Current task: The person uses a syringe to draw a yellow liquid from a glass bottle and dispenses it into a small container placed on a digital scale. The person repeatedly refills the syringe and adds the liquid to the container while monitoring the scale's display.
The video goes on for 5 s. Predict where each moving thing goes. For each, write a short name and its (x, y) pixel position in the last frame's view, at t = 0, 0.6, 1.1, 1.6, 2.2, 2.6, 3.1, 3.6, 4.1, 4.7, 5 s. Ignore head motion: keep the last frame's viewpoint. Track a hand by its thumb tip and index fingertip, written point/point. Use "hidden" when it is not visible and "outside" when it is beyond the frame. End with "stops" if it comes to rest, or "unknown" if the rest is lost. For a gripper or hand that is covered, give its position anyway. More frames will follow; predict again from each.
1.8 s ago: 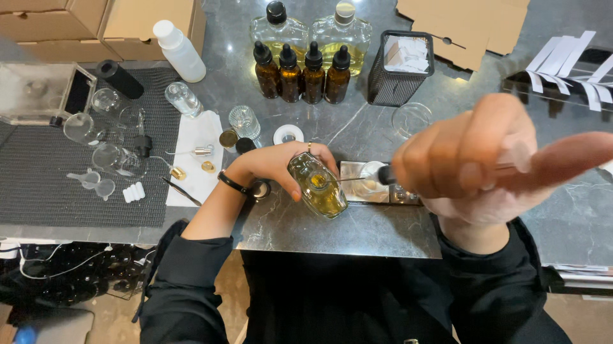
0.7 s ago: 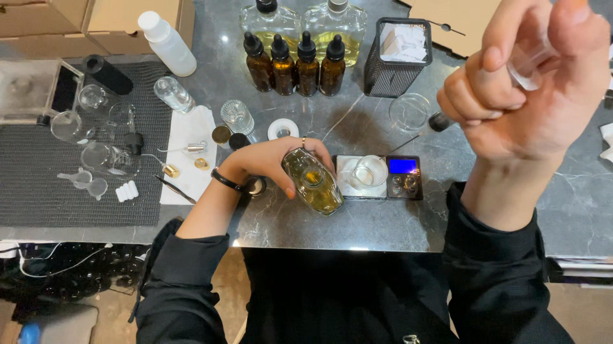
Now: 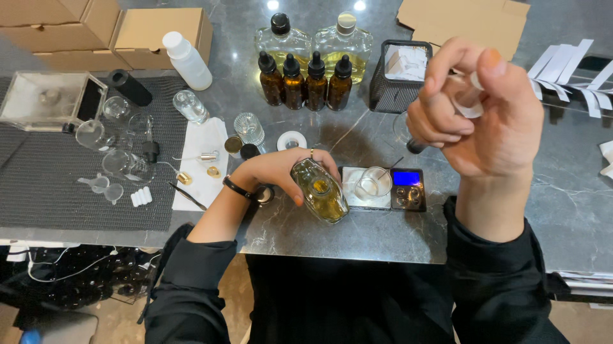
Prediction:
clear plastic syringe with long needle: (443, 119) (502, 160) (461, 153) (442, 171) (350, 152) (343, 154) (438, 156) (499, 162) (515, 162) (493, 168) (494, 157)
right hand: (481, 58)/(432, 94) outside/(579, 153) (577, 141)/(496, 162) (523, 166)/(480, 190) (400, 126)/(369, 157) (388, 124)/(356, 150) (542, 140)/(489, 153) outside/(545, 159) outside/(556, 158) (584, 134)/(542, 160) (608, 128)/(539, 137)

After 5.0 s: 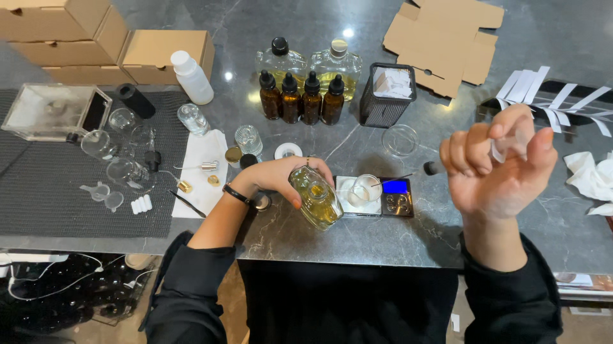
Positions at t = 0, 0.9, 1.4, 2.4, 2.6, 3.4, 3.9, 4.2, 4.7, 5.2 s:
clear plastic syringe with long needle: (466, 158) (419, 143) (341, 158) (484, 139) (465, 129) (435, 124) (378, 148) (342, 155) (368, 149) (465, 129)
right hand: (549, 132)/(499, 141) (491, 132)/(443, 146) (373, 135)/(346, 162) (537, 120)/(531, 141) (524, 81)/(492, 134) (470, 83)/(427, 117) (439, 124)/(389, 157) (368, 127)/(338, 161) (426, 117)/(375, 147) (515, 89)/(504, 119)

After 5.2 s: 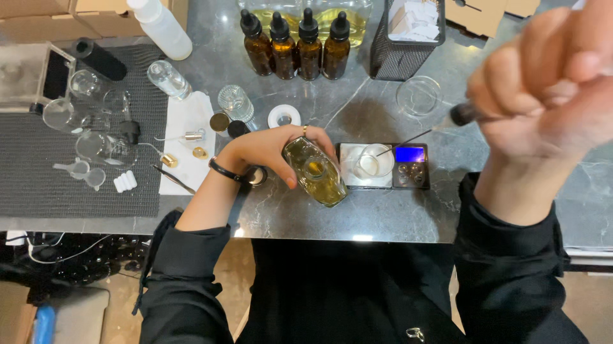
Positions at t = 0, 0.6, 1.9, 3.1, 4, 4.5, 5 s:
clear plastic syringe with long needle: (512, 97) (452, 93) (348, 142) (458, 118) (402, 151) (343, 156) (403, 162)
right hand: outside/(578, 81) (483, 20)/(440, 67) (406, 110)/(354, 145) (508, 44)/(451, 101) (496, 133)/(408, 163) (381, 138)/(335, 161) (475, 137)/(411, 172)

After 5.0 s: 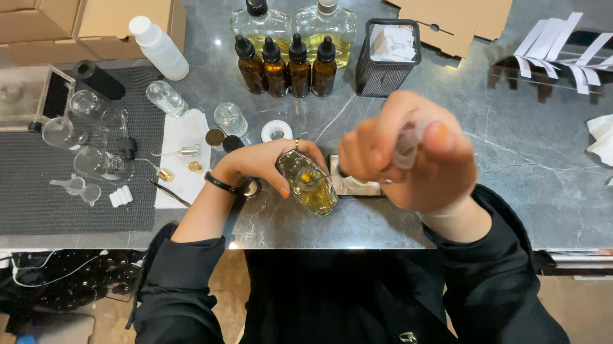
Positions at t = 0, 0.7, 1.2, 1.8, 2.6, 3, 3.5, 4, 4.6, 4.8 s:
clear plastic syringe with long needle: (381, 156) (443, 103) (434, 97) (343, 153) (425, 128) (455, 98) (412, 111) (411, 135) (333, 157) (348, 153)
right hand: (437, 131)/(389, 166) (486, 30)/(443, 69) (495, 38)/(431, 65) (399, 123)/(349, 158) (546, 89)/(470, 119) (546, 34)/(472, 85) (425, 51)/(396, 84) (508, 103)/(444, 127) (378, 133)/(330, 165) (414, 126)/(349, 159)

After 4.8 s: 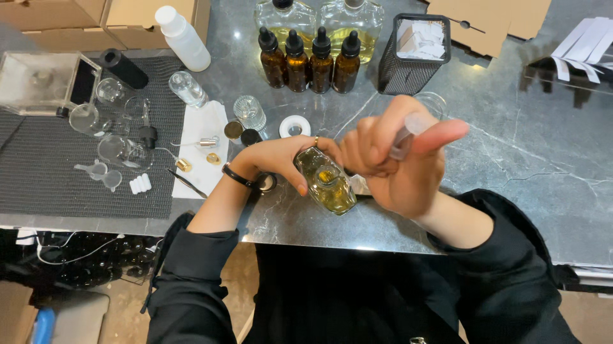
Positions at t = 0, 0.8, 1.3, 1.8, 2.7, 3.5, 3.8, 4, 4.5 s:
clear plastic syringe with long needle: (380, 153) (551, 121) (496, 117) (468, 127) (365, 159) (407, 138) (507, 130) (518, 125) (466, 135)
right hand: (457, 128)/(380, 160) outside/(580, 130) outside/(514, 125) (509, 69)/(474, 113) (427, 134)/(366, 175) (523, 115)/(426, 148) outside/(592, 135) outside/(577, 121) (516, 86)/(478, 131)

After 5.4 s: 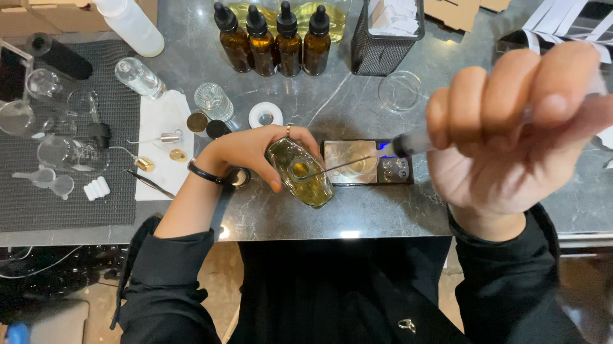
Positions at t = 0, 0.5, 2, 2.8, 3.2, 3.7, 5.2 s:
clear plastic syringe with long needle: (469, 129) (338, 145) (543, 147) (528, 173) (514, 175) (536, 166) (506, 193)
left hand: (280, 189)/(317, 158) (280, 190)/(316, 155) (287, 188)/(322, 161) (296, 191)/(326, 160) (296, 190)/(326, 160) (293, 190)/(324, 162) (286, 195)/(323, 162)
right hand: (606, 109)/(541, 115) (379, 125)/(322, 154) outside/(611, 158) (612, 159)/(532, 192) (585, 153)/(515, 188) outside/(565, 179) (610, 194)/(547, 208)

